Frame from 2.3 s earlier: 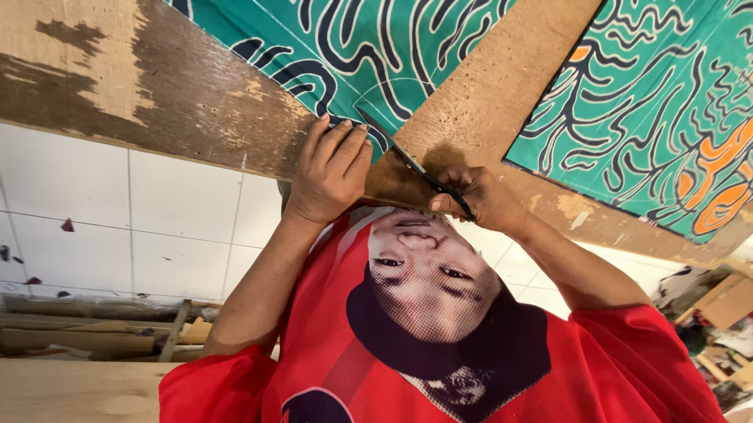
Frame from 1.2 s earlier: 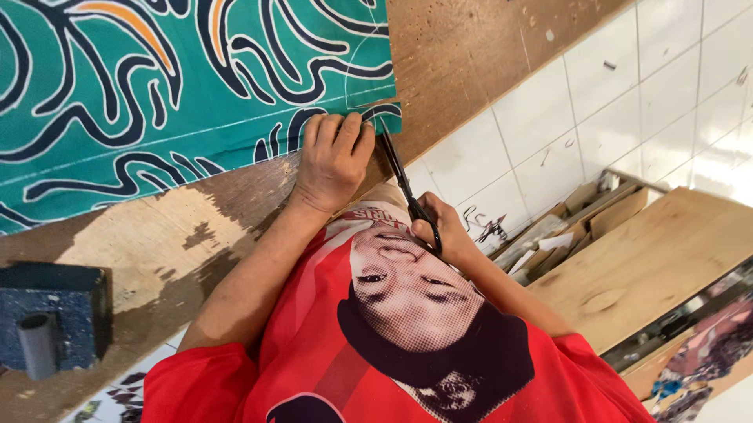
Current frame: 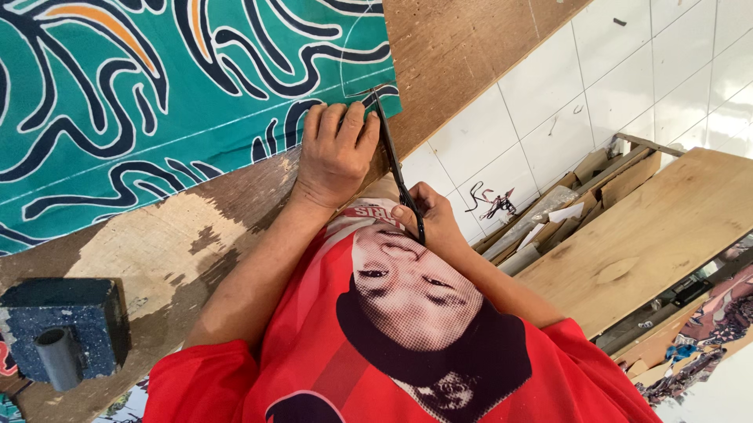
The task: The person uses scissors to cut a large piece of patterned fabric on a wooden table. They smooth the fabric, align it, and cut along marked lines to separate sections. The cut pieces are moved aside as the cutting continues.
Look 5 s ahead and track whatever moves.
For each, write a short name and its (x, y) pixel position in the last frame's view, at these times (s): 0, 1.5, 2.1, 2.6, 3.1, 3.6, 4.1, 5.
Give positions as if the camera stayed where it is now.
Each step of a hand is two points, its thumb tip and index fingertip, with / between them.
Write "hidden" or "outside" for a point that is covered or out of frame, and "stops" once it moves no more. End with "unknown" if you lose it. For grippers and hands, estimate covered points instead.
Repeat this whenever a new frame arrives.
black tailor's scissors: (398, 174) (462, 83) (474, 52) (471, 39) (482, 25) (487, 0) outside outside
teal patterned fabric panel: (165, 100) outside outside outside outside outside outside outside
left hand: (370, 130)/(370, 114) (354, 97)/(347, 79) (375, 61)/(363, 39) (377, 40)/(366, 19) (392, 30)/(379, 7) (406, 25)/(394, 8) (426, 14)/outside (447, 22)/(434, 2)
right hand: (395, 211)/(408, 212) (492, 112)/(495, 100) (507, 80)/(514, 64) (503, 73)/(514, 48) (517, 54)/(528, 38) (531, 27)/(543, 5) outside outside

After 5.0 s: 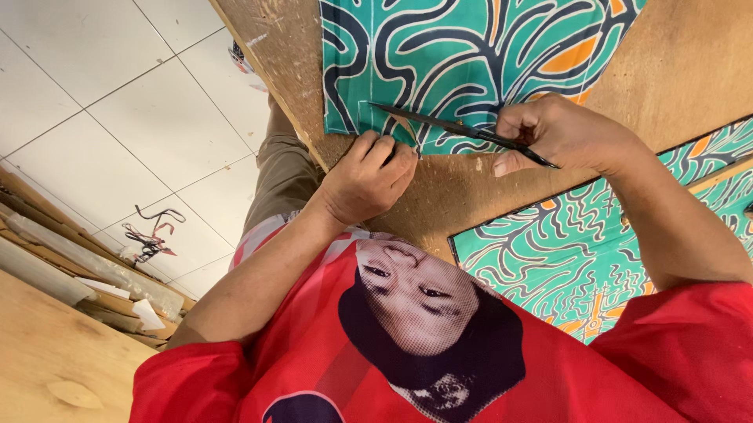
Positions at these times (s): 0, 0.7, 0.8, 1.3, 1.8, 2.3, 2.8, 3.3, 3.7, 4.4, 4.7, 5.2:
black tailor's scissors: (468, 132) (464, 129) (461, 129) (387, 213) (419, 194) (353, 200) (341, 189) (337, 182) (339, 167) (353, 146) (355, 144) (361, 129)
teal patterned fabric panel: (465, 65) (468, 70) (469, 72) outside stops
small teal fabric scrap: hidden hidden (387, 133) (308, 193) (313, 178) hidden hidden hidden hidden hidden hidden hidden
left hand: (406, 170)/(409, 153) (407, 179)/(411, 162) (405, 180)/(409, 163) (317, 187)/(317, 183) (325, 133)/(335, 87) (322, 134)/(334, 81) (320, 130)/(329, 77) (317, 128)/(325, 75) (312, 128)/(320, 76) (309, 131)/(318, 79) (313, 137)/(327, 87) (336, 143)/(359, 113)
right hand: (495, 175)/(510, 150) (495, 175)/(508, 148) (491, 170)/(509, 148) (390, 253)/(395, 247) (431, 231)/(426, 230) (344, 235)/(348, 231) (324, 214)/(330, 216) (318, 205)/(324, 210) (317, 199)/(320, 206) (327, 172)/(334, 184) (337, 172)/(334, 186) (338, 150)/(341, 163)

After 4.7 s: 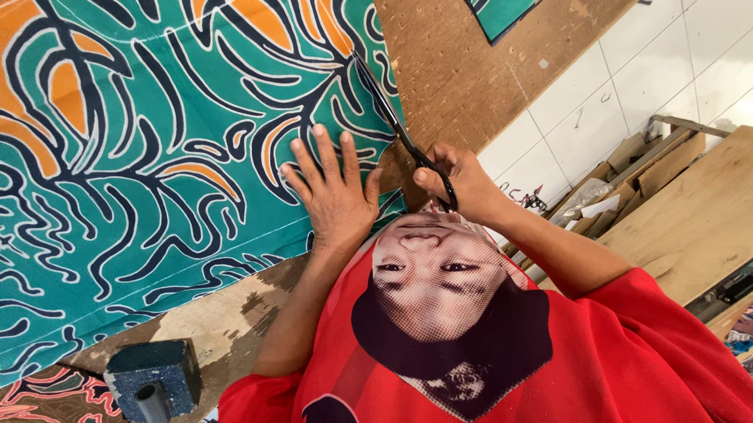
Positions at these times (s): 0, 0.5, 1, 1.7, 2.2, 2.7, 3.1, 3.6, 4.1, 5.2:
black tailor's scissors: (405, 137) (396, 123) (382, 100) (371, 68) (386, 40) outside outside outside (444, 1) (413, 18)
left hand: (377, 167)/(345, 130) (394, 150)/(382, 112) (397, 152)/(385, 113) (408, 155)/(394, 116) (388, 133)/(373, 103) (403, 146)/(401, 135) (398, 104)/(379, 90) (407, 71)/(381, 59) (404, 73)/(381, 57) (398, 75)/(379, 58)
right hand: (416, 174)/(428, 178) (399, 160)/(413, 158) (389, 138)/(401, 141) (378, 109)/(392, 113) (404, 72)/(419, 83) outside (523, 12)/outside (522, 1)/outside (497, 17)/outside (469, 28)/(480, 2)

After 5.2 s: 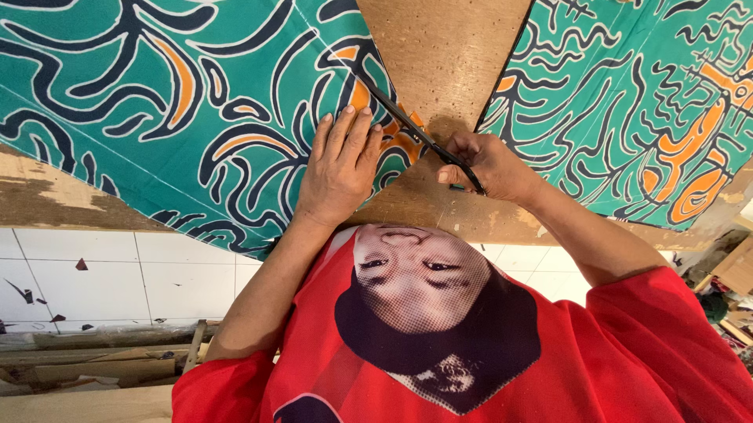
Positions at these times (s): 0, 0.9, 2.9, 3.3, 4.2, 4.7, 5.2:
black tailor's scissors: (416, 132) (394, 116) (325, 90) (306, 83) (281, 69) (273, 42) (295, 43)
left hand: (376, 150)/(377, 127) (373, 152)/(375, 126) outside outside outside outside outside
right hand: (440, 179)/(452, 170) (413, 164)/(428, 155) (319, 140)/(347, 149) (287, 137)/(320, 144) (251, 109)/(283, 131) (240, 81)/(271, 112) (270, 91)/(284, 114)

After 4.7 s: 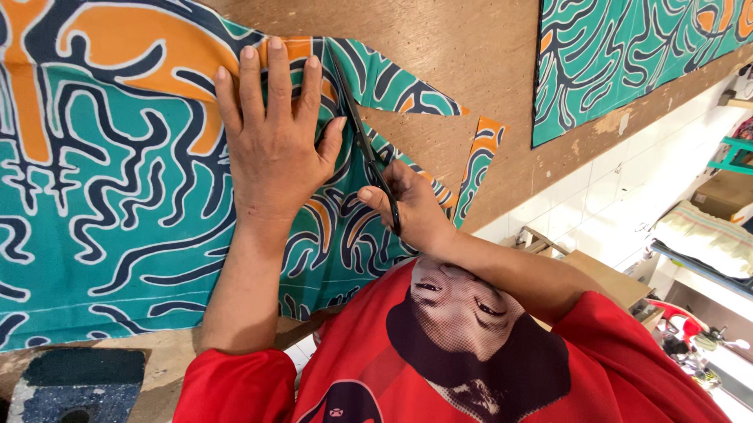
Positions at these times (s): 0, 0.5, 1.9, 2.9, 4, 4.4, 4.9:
black tailor's scissors: (367, 148) (383, 138) (513, 115) stops
teal patterned fabric panel: (129, 182) (129, 182) (174, 196) (288, 115) (241, 133) (244, 139) (158, 98)
left hand: (336, 120)/(309, 68) (342, 118)/(310, 63) (330, 262)/(278, 271) (232, 168)/(205, 147) (18, 75)/outside outside unknown
right hand: (363, 192)/(384, 193) (386, 184)/(396, 190) (491, 182)/(508, 154) (446, 147)/(467, 133) (383, 130)/(404, 115) (415, 127)/(434, 132) unknown

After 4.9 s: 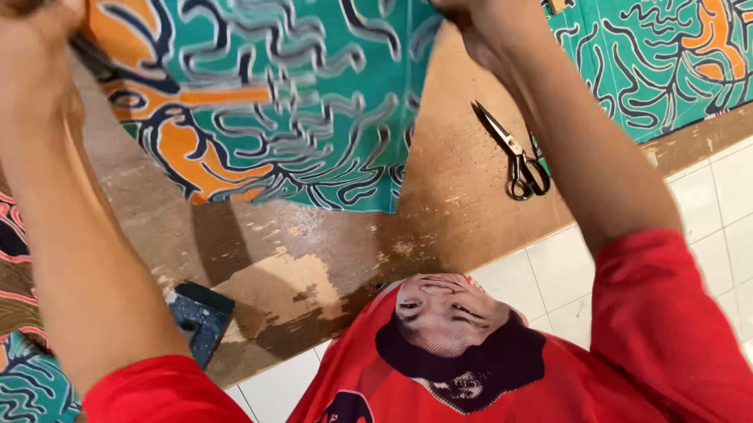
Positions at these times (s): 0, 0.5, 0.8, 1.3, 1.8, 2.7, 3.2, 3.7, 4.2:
teal patterned fabric panel: (278, 116) (215, 52) (270, 105) (289, 111) (286, 108) (274, 122) stops

